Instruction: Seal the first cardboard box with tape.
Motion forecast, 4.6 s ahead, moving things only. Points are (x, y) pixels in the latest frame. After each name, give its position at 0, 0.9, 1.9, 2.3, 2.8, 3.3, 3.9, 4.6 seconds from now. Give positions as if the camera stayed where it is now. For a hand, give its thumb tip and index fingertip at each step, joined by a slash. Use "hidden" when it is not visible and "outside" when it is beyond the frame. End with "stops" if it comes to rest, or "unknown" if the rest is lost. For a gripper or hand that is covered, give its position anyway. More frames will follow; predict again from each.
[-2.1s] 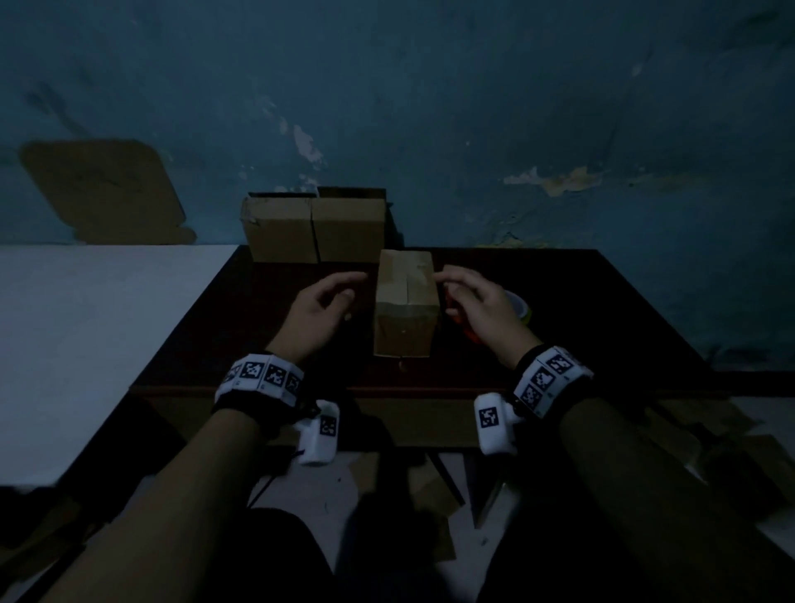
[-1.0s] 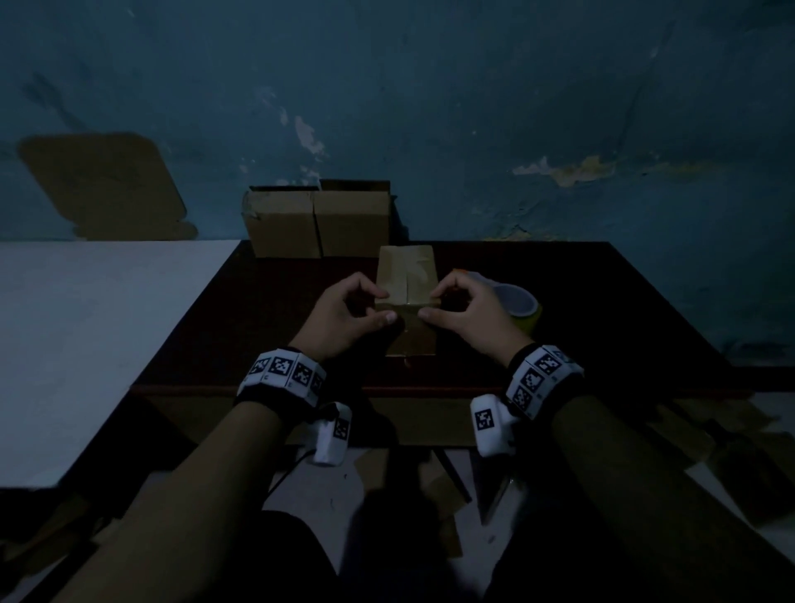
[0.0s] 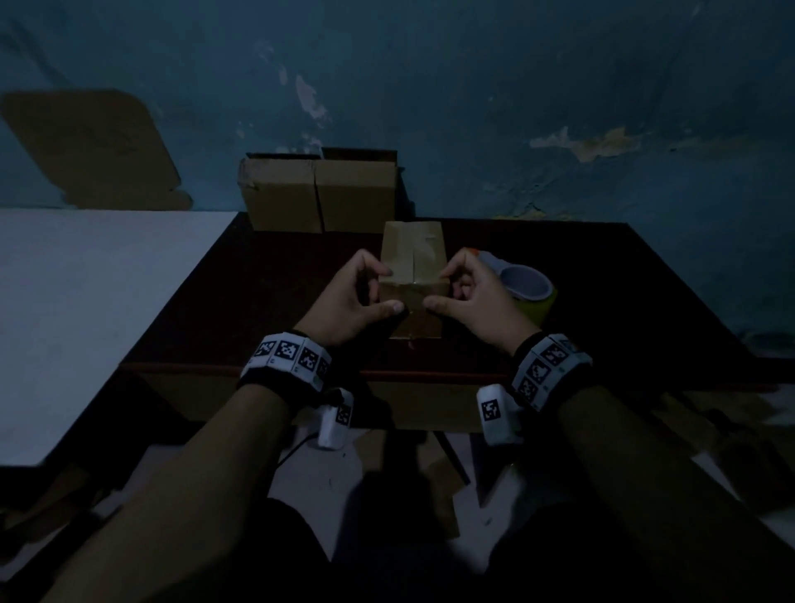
small taped cardboard box: (414, 279) (416, 278) (414, 278) (414, 278) (415, 278) (414, 276) (419, 278) (432, 282)
left hand: (399, 304)/(387, 277) (404, 271)/(386, 282) (404, 292)/(386, 278) (405, 286)/(386, 281) (401, 285)/(389, 280) (394, 275)/(386, 258) (385, 272)/(395, 258) (417, 258)/(425, 256)
right hand: (423, 300)/(444, 279) (425, 271)/(449, 281) (421, 293)/(451, 282) (426, 286)/(452, 285) (432, 281)/(448, 285) (439, 288)/(420, 264) (435, 289)/(431, 267) (478, 296)/(505, 281)

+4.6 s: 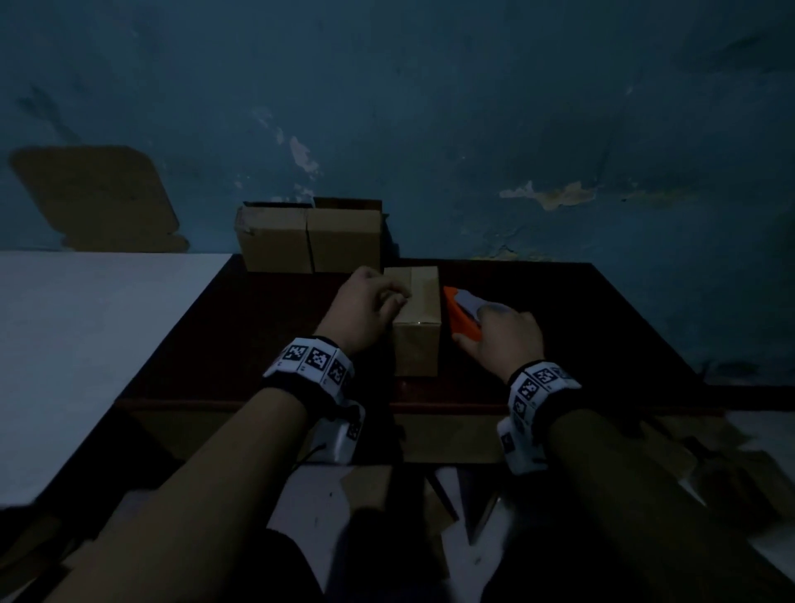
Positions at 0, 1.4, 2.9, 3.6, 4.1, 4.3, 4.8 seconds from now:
orange tape dispenser with roll: (482, 318) (467, 284) (527, 325) (515, 336) (512, 331) (515, 335) (521, 339)
left hand: (399, 299)/(407, 296) (398, 261)/(407, 283) (356, 300)/(361, 329) (360, 316)/(363, 347) (344, 300)/(347, 340) (368, 266)/(358, 267) (435, 305)/(419, 312)
right hand: (456, 331)/(480, 318) (471, 254)/(474, 279) (518, 297)/(524, 320) (506, 310)/(507, 330) (503, 304)/(503, 322) (504, 307)/(507, 329) (509, 310)/(517, 335)

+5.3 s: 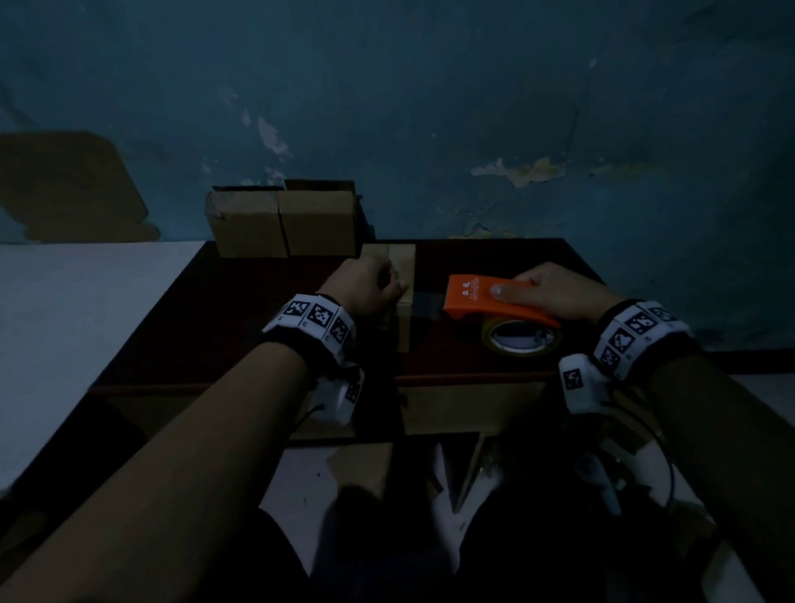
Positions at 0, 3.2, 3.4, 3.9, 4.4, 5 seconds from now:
orange tape dispenser with roll: (503, 312) hidden (518, 269) (465, 279) (447, 302) (467, 299)
left hand: (404, 282)/(391, 288) (411, 289)/(396, 292) (407, 289)/(394, 294) (408, 282)/(395, 288) (403, 267)/(392, 286) (374, 242)/(371, 228)

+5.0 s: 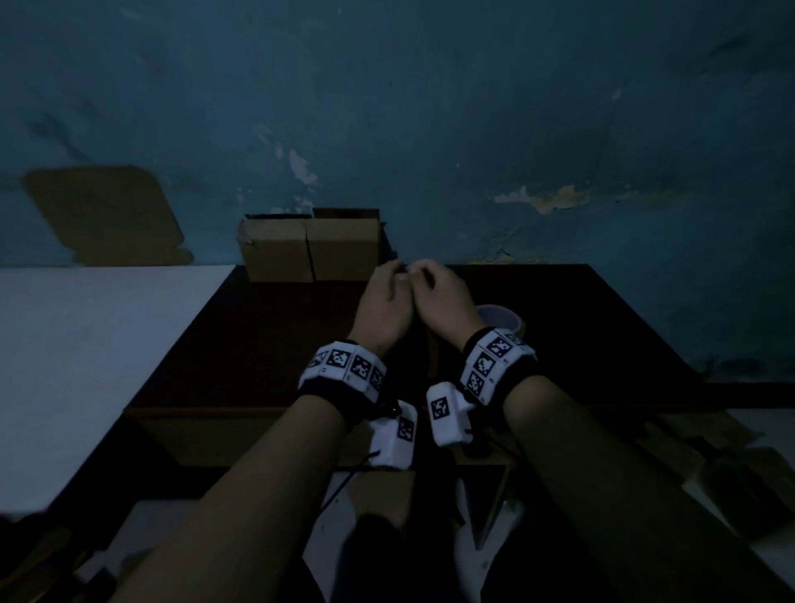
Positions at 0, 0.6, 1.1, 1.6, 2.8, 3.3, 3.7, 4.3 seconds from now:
left hand: (401, 272)/(398, 258) (378, 286)/(406, 283) (358, 288)/(369, 271) (379, 333)/(387, 309) (393, 340)/(386, 320) (397, 341)/(389, 323) (400, 316)/(382, 327) (402, 338)/(386, 321)
right hand: (414, 267)/(403, 274) (444, 273)/(425, 265) (458, 271)/(432, 264) (444, 324)/(430, 312) (419, 338)/(429, 321) (427, 325)/(428, 326) (417, 320)/(435, 327) (411, 335)/(429, 323)

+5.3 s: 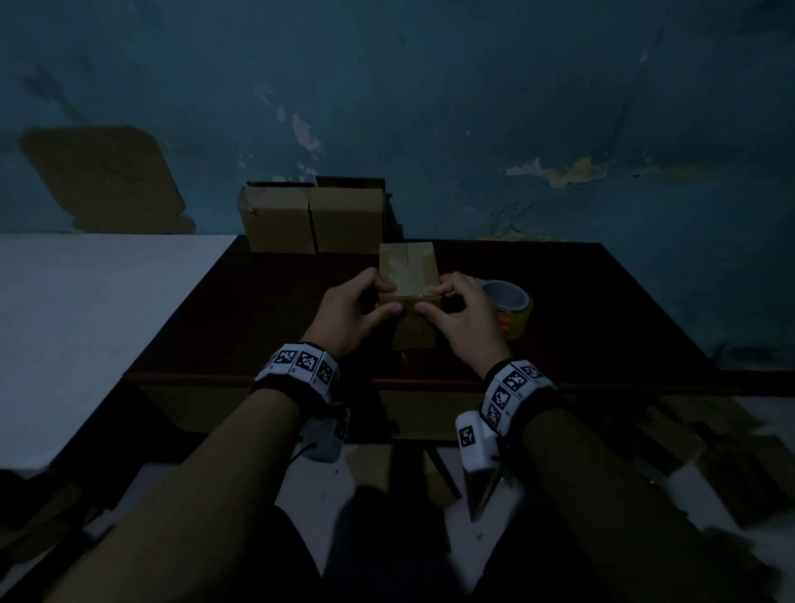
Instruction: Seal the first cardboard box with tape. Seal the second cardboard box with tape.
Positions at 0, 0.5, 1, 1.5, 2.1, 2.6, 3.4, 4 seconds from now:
small taped cardboard box: (409, 292) (409, 292) (402, 285) (404, 266) (429, 243) (433, 241) stops
small cardboard box with loose flaps: (348, 216) (348, 216) (348, 216) (348, 216) (348, 216) (350, 212) (340, 275) (387, 300)
left hand: (395, 308)/(387, 293) (398, 304)/(389, 291) (423, 301)/(382, 271) (396, 276)/(377, 247) (366, 216)/(359, 202) (346, 217)/(346, 194) (341, 263)/(336, 242) (390, 267)/(392, 246)
right hand: (417, 306)/(434, 298) (421, 299)/(432, 297) (432, 287)/(422, 269) (413, 271)/(398, 256) (413, 243)/(406, 234) (416, 238)/(409, 231) (407, 236)/(406, 215) (414, 263)/(412, 259)

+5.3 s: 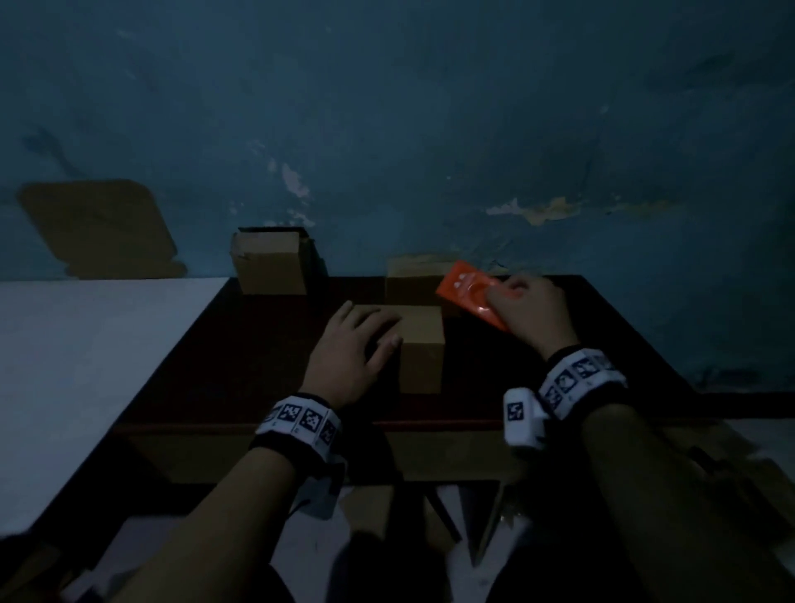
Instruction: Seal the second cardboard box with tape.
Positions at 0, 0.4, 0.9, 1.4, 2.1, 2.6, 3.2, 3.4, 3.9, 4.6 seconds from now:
orange tape dispenser with roll: (487, 300) (435, 288) (420, 285) (414, 290) (421, 293) (417, 296) (413, 298) (413, 297) (413, 299) (421, 303)
left hand: (396, 337)/(397, 317) (392, 325)/(399, 319) (358, 274)/(375, 294) (353, 286)/(352, 314) (305, 291)/(315, 314) (329, 322)/(337, 345) (344, 337)/(334, 355) (336, 337)/(334, 335) (341, 301)/(363, 304) (359, 300)/(364, 308)
right hand: (488, 291)/(498, 294) (419, 253)/(439, 274) (396, 250)/(427, 269) (386, 254)/(430, 261) (398, 256)/(435, 276) (394, 260)/(428, 278) (390, 262)/(424, 279) (390, 262)/(423, 281) (388, 263)/(423, 279) (390, 281)/(429, 278)

